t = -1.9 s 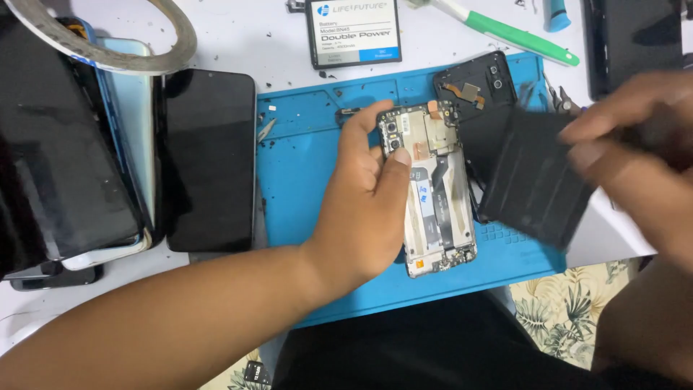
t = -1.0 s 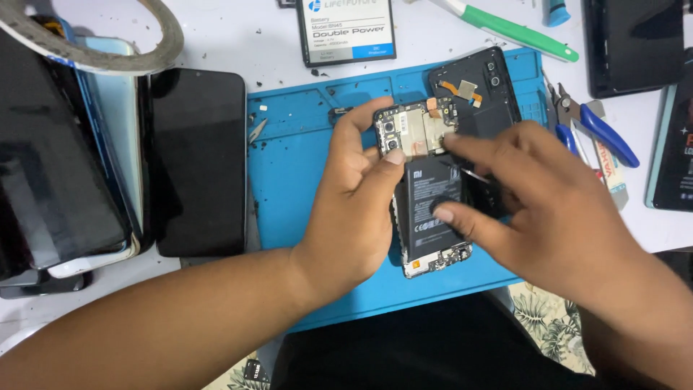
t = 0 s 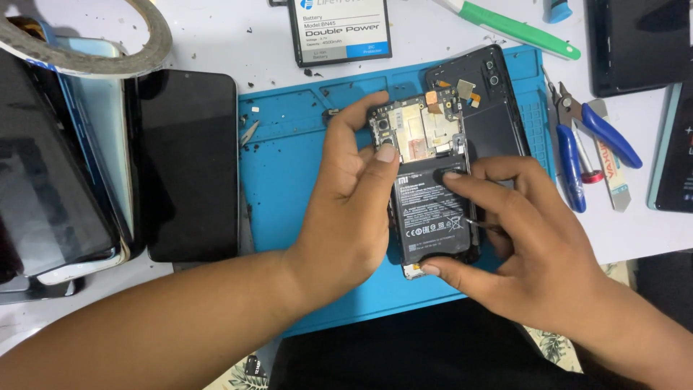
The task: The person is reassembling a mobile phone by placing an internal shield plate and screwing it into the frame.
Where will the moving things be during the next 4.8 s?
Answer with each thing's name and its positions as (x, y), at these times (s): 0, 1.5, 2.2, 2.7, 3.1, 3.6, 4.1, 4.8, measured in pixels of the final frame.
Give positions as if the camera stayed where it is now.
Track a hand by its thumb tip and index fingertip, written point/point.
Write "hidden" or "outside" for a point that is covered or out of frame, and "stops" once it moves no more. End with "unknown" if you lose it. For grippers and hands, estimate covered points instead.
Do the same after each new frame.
opened phone frame: (424, 184) (449, 188) (452, 177) (462, 174) (477, 170) (480, 181) (445, 228) (435, 216)
black Mi battery: (433, 212) (452, 215) (458, 199) (467, 194) (479, 192) (483, 205) (456, 259) (444, 251)
metal tweezers: (482, 224) hidden hidden (549, 176) (557, 190) (562, 199) (534, 262) (474, 270)
left hand: (389, 151)/(388, 104) (437, 189)/(406, 89) (450, 203)/(403, 78) (451, 196)/(460, 166) (482, 243)/(476, 168) (482, 266)/(487, 181) (457, 212)/(495, 178) (444, 201)/(469, 200)
right hand: (430, 271)/(453, 179) (479, 218)/(506, 167) (474, 220)/(485, 151) (496, 202)/(510, 209) (502, 206)/(474, 186) (512, 218)/(472, 201) (482, 268)/(475, 265) (470, 238)/(470, 180)

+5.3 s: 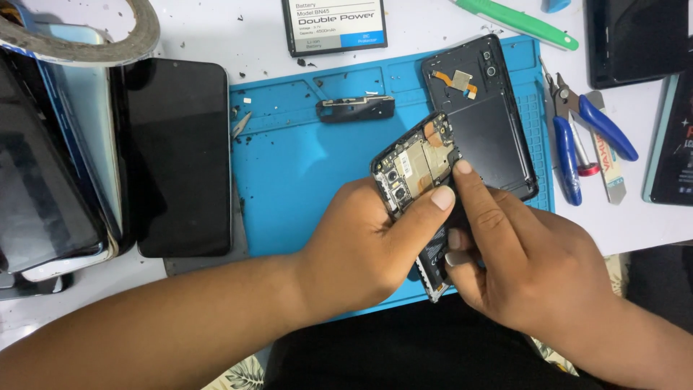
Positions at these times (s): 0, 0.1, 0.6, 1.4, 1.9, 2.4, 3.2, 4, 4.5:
opened phone frame: (433, 206) (433, 206) (434, 207) (433, 211) (432, 212) (433, 214) (462, 240) (460, 233) (456, 237)
black Mi battery: (437, 249) (437, 249) (441, 251) (440, 254) (437, 254) (439, 252) (466, 275) (463, 267) (456, 269)
metal tweezers: (460, 258) (459, 258) (474, 282) (463, 283) (466, 278) (484, 278) (589, 282) (568, 241) (553, 190)
left hand: (444, 193)/(466, 201) (444, 192)/(461, 206) (452, 205)/(466, 199) (445, 210)/(443, 226) (451, 204)/(468, 212) (450, 203)/(428, 228) (463, 208)/(450, 122) (469, 230)/(452, 151) (467, 232)/(452, 153)
right hand: (469, 231)/(463, 168) (466, 233)/(465, 168) (460, 244)/(479, 186) (456, 249)/(476, 186) (461, 242)/(473, 178) (459, 247)/(476, 184) (494, 244)/(505, 223) (506, 212)/(511, 235) (515, 194)/(497, 179)

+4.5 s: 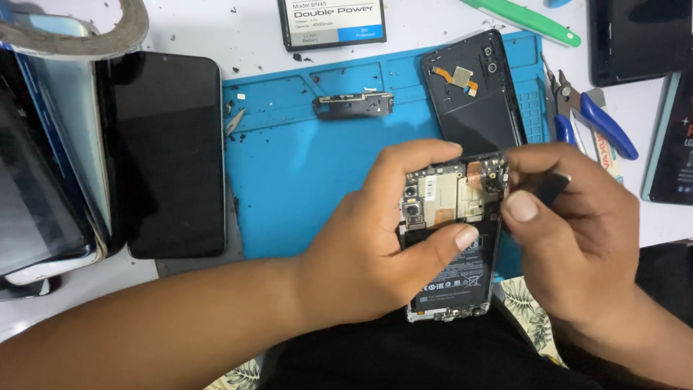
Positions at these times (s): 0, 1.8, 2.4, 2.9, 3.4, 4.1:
opened phone frame: (453, 236) (436, 231) (433, 226) (435, 227) (436, 228) (419, 221)
black Mi battery: (453, 269) (437, 255) (433, 250) (435, 250) (435, 252) (419, 247)
left hand: (464, 232)/(449, 150) (443, 190)/(432, 165) (441, 188)/(431, 161) (442, 190)/(429, 163) (446, 191)/(435, 158) (422, 179)/(411, 127)

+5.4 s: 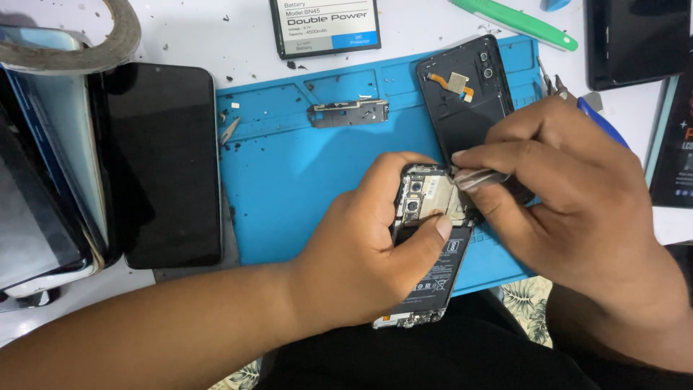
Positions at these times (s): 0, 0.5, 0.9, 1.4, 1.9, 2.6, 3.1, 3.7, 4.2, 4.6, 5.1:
opened phone frame: (428, 245) (421, 254) (420, 250) (430, 255) (430, 261) (421, 255) (411, 266) (417, 287) (415, 278) (416, 275) (414, 268)
black Mi battery: (430, 271) (419, 280) (416, 276) (424, 283) (430, 287) (419, 280) (406, 291) (415, 314) (411, 305) (413, 300) (413, 294)
metal tweezers: (480, 179) (485, 187) (490, 172) (509, 170) (555, 116) (595, 70) (593, 64) (589, 55) stops
blue-handled cutters: (570, 102) (570, 102) (570, 102) (570, 102) (570, 102) (570, 102) (569, 101) (568, 100) (595, 100) (575, 114) (575, 114)
left hand: (444, 221)/(436, 180) (415, 192)/(427, 211) (424, 186)/(433, 205) (443, 194)/(443, 208) (437, 186)/(427, 215) (430, 183)/(427, 204) (432, 190)/(424, 205) (441, 222)/(438, 231) (432, 206)/(426, 227) (429, 202)/(425, 223) (424, 194)/(419, 216)
right hand: (469, 172)/(465, 154) (458, 200)/(450, 190) (453, 190)/(471, 216) (452, 192)/(483, 218) (589, 108)/(542, 81) (599, 136)/(607, 127) (493, 127)/(494, 91) (573, 105)/(595, 83) (595, 115)/(613, 97) outside outside

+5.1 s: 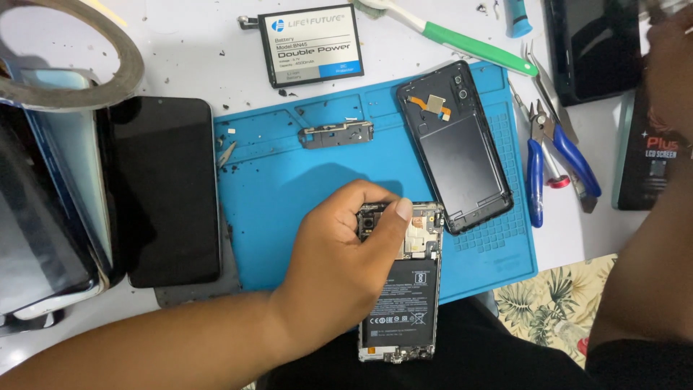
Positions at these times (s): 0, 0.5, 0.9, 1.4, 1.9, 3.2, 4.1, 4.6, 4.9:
opened phone frame: (400, 278) (391, 265) (391, 249) (394, 242) (395, 241) (394, 243) (395, 241) (396, 243) (388, 244)
black Mi battery: (400, 303) (392, 290) (392, 273) (397, 264) (398, 263) (397, 268) (398, 266) (398, 268) (386, 263)
black and yellow screwdriver: hidden (585, 4) (508, 43) (495, 55) (504, 51) (519, 89) (553, 105) (577, 104) (516, 103)
left hand: (406, 209)/(403, 229) (394, 193)/(395, 212) (387, 182)/(401, 177) (378, 173)/(400, 173) (379, 173)/(403, 171) (381, 175)/(404, 171) (381, 175)/(404, 170) (383, 177)/(404, 168) (391, 184)/(398, 141)
right hand: (679, 45)/outside (522, 56)/(551, 36) (524, 13)/(489, 24) (450, 55)/(462, 74) (466, 51)/(471, 55) (491, 85)/(474, 104) (520, 145)/(484, 144) (514, 141)/(498, 161) (511, 138)/(483, 124)

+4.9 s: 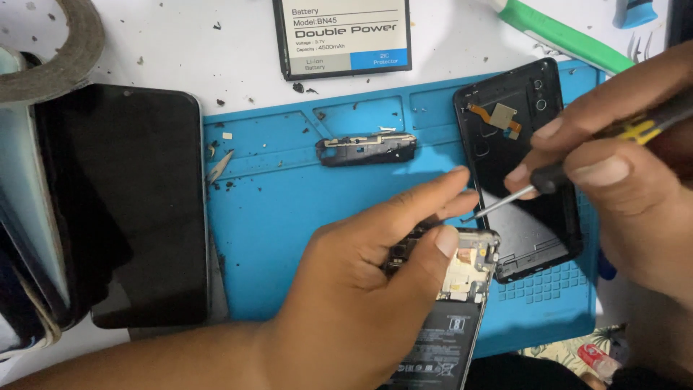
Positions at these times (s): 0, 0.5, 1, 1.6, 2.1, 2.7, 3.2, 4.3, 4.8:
black and yellow screwdriver: (630, 132) (615, 126) (616, 137) (605, 188) (659, 184) (654, 190) (591, 237) (571, 223) (562, 212)
left hand: (448, 237)/(458, 172) (445, 238)/(464, 181) (444, 233)/(464, 188) (430, 213)/(439, 174) (431, 215)/(441, 179) (431, 215)/(441, 181) (430, 220)/(442, 192) (426, 221)/(446, 196) (429, 223)/(448, 197)
right hand: (616, 181)/(569, 152) (560, 148)/(538, 122) (584, 171)/(528, 133) (638, 160)/(586, 144) (600, 176)/(572, 152) (590, 188)/(560, 164) (564, 262)/(543, 200) (579, 226)/(533, 204) (584, 234)/(559, 216)

